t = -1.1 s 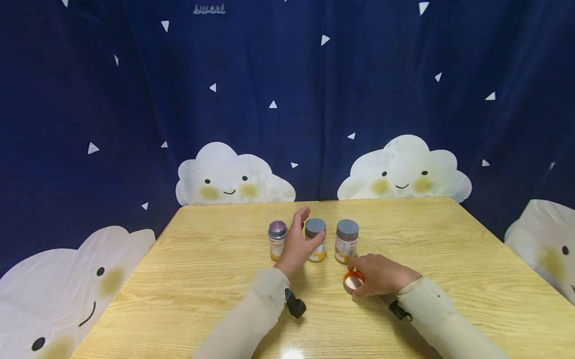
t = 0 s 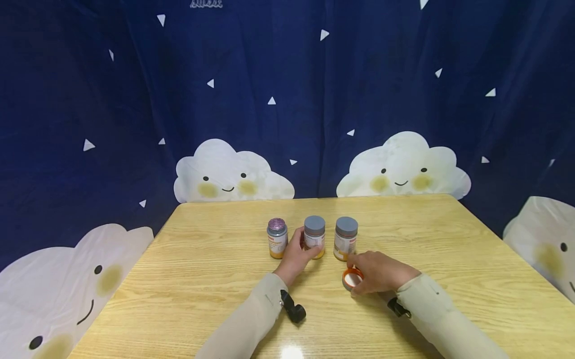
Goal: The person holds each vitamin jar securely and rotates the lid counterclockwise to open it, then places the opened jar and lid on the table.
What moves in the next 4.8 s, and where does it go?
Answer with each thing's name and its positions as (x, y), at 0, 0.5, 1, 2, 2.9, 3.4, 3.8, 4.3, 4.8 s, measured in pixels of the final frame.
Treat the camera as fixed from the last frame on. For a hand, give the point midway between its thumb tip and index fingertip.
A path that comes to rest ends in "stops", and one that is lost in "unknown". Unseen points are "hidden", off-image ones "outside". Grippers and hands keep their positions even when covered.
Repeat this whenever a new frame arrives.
vitamin jar with white and yellow label: (314, 240) (314, 241) (314, 242) (307, 265) (312, 274) stops
gray lid with orange inside: (314, 224) (314, 225) (314, 226) (314, 248) (324, 260) (326, 264) stops
left hand: (318, 236) (319, 238) (320, 240) (312, 264) (318, 273) stops
right hand: (353, 283) (354, 282) (354, 282) (350, 281) (330, 266) (324, 268) (327, 266) stops

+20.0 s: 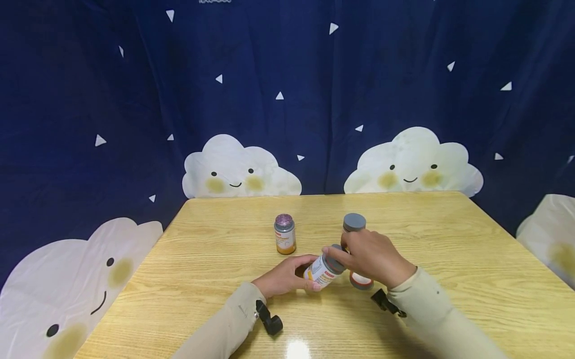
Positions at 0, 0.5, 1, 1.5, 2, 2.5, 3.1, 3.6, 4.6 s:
vitamin jar with white and yellow label: (321, 271) (321, 271) (321, 272) (321, 272) (322, 272) (323, 270) (318, 253) (323, 239) (317, 236)
gray lid with orange inside: (335, 258) (336, 259) (336, 260) (337, 259) (339, 257) (344, 250) (346, 246) (346, 255) (324, 282)
right hand: (338, 254) (338, 257) (335, 258) (334, 259) (335, 258) (341, 251) (347, 248) (347, 259) (328, 282)

